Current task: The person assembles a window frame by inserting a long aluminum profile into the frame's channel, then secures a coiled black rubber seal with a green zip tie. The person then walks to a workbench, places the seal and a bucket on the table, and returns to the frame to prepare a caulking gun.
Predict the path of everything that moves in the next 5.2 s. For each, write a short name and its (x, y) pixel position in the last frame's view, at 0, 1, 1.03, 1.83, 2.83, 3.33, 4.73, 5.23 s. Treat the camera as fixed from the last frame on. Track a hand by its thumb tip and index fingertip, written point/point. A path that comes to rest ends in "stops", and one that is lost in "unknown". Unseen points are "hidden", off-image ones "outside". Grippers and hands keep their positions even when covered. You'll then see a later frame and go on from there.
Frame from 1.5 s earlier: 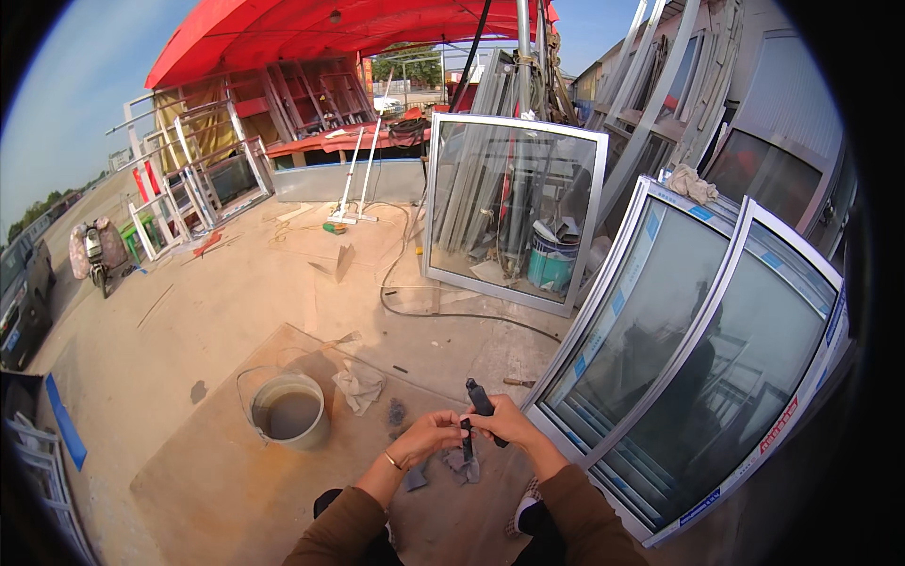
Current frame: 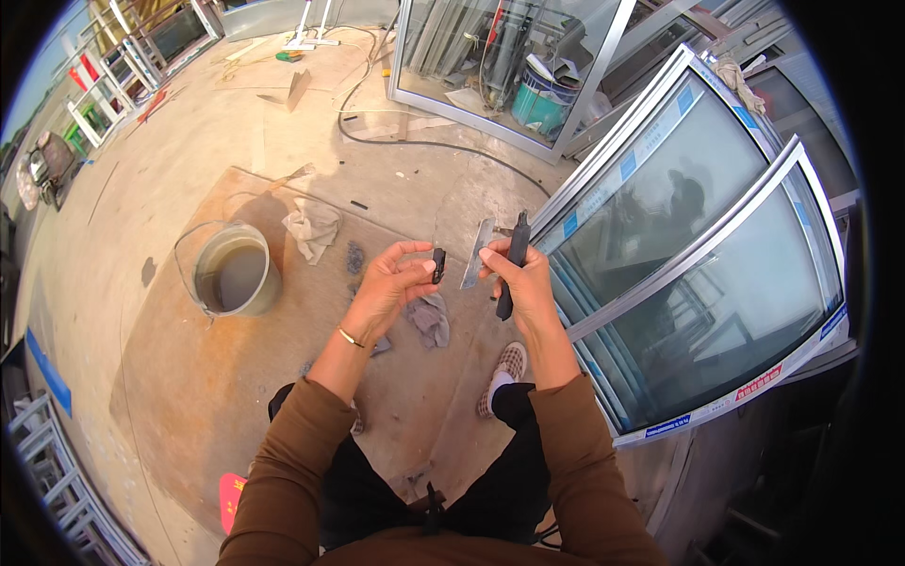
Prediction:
black utility knife handle: (513, 263) (537, 262) (537, 261) (529, 260) (521, 268) (508, 259) (523, 245) (528, 252)
snap-off knife blade: (477, 253) (504, 238) (504, 238) (494, 238) (478, 255) (474, 261) (486, 237) (492, 238)
small black blade slider: (438, 265) (454, 261) (454, 260) (457, 268) (439, 255) (457, 262) (465, 273) (469, 275)
left hand: (431, 262)/(434, 257) (444, 263)/(451, 251) (444, 263)/(450, 251) (449, 273)/(453, 260) (425, 257)/(436, 250) (453, 276)/(455, 244) (459, 280)/(464, 266) (462, 274)/(468, 267)
right hand: (483, 251)/(487, 252) (511, 239)/(515, 238) (511, 239)/(515, 238) (503, 237)/(505, 237) (488, 258)/(481, 250) (474, 257)/(474, 252) (495, 234)/(498, 237) (500, 233)/(503, 235)

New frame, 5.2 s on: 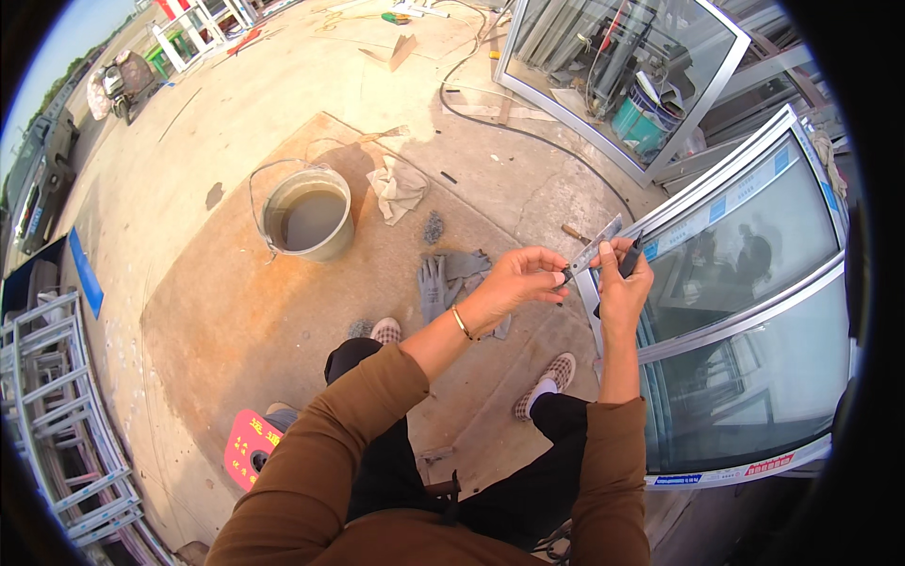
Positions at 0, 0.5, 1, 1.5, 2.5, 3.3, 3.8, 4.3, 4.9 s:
black utility knife handle: (624, 269) (603, 266) (569, 286) (552, 279) (559, 278) (464, 199) (451, 214) (428, 196) (445, 204)
snap-off knife blade: (595, 245) (573, 244) (561, 219) (542, 211) (557, 205) (518, 237) (522, 236) (488, 262) (484, 264)
small black blade slider: (566, 276) (545, 282) (546, 264) hidden hidden (534, 288) (535, 287) (512, 312) (504, 305)
left hand: (560, 273)/(566, 267) (547, 263)/(550, 269) (541, 245)/(545, 248) (538, 245)/(540, 246) (545, 244)/(554, 249) (437, 166)/(457, 160) (430, 170)/(458, 174) (396, 171)/(427, 162) (413, 176)/(444, 170)
right hand: (603, 242)/(604, 244) (580, 246)/(584, 248) (571, 258)/(570, 250) (556, 246)/(547, 254) (568, 249)/(556, 253) (544, 270)/(536, 277) (545, 270)/(536, 277) (518, 292)/(512, 299) (510, 288)/(505, 296)

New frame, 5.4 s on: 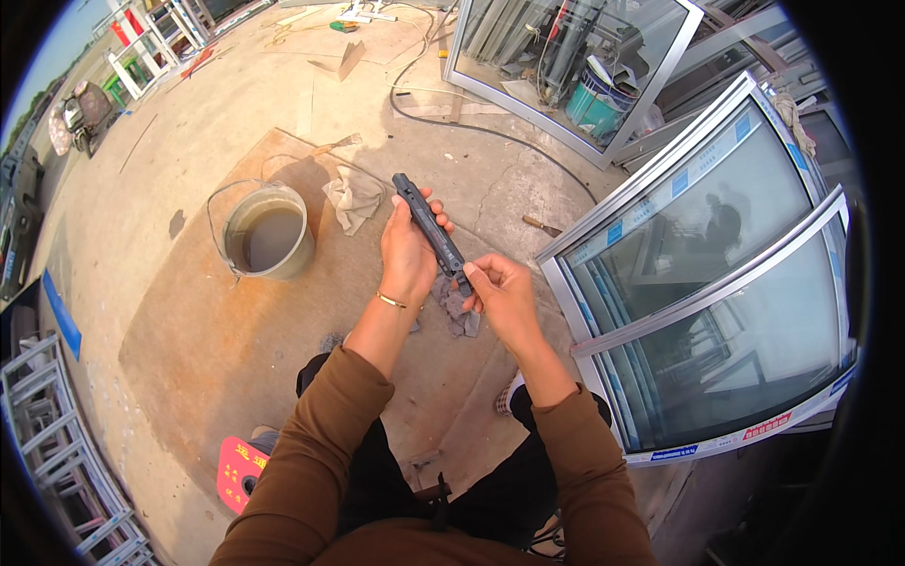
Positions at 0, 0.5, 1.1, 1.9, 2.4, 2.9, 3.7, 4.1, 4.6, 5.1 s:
black utility knife handle: (427, 224) (420, 224) (426, 227) (445, 237) (455, 234) (467, 240) (486, 233) (402, 208) stops
small black blade slider: (464, 284) (456, 275) (452, 266) hidden hidden hidden hidden hidden hidden hidden
left hand: (395, 195)/(428, 192) (387, 194)/(420, 191) (394, 200)/(426, 198) (417, 205)/(451, 206) (434, 203)/(467, 207) (447, 209)/(475, 216) (495, 241)/(507, 250) (410, 196)/(426, 201) (429, 205)/(430, 206) (431, 209)/(433, 204)
right hand: (468, 266)/(463, 273) (460, 279)/(463, 269) (456, 270)/(452, 265) (461, 262)/(456, 282) (469, 262)/(452, 271) (493, 249)/(463, 275) (515, 236)/(478, 266) (529, 233)/(503, 265) (550, 231)/(533, 232) (534, 239)/(521, 237)

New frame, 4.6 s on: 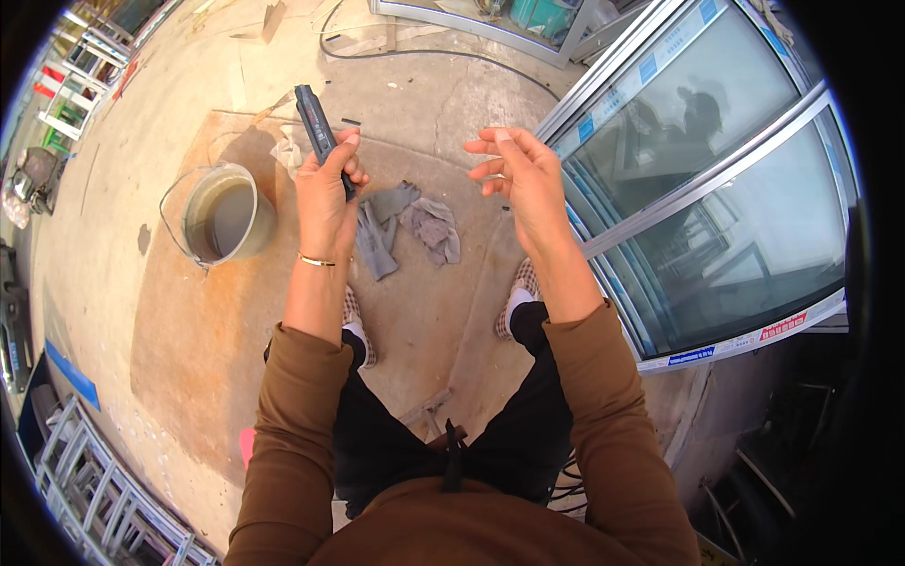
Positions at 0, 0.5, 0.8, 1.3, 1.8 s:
black utility knife handle: (322, 139) (331, 141) (328, 143) (337, 143) (347, 140)
right hand: (499, 130)/(481, 135) (482, 142)/(469, 144) (462, 147)/(454, 150) (446, 148)/(440, 153) (448, 147)/(443, 153)

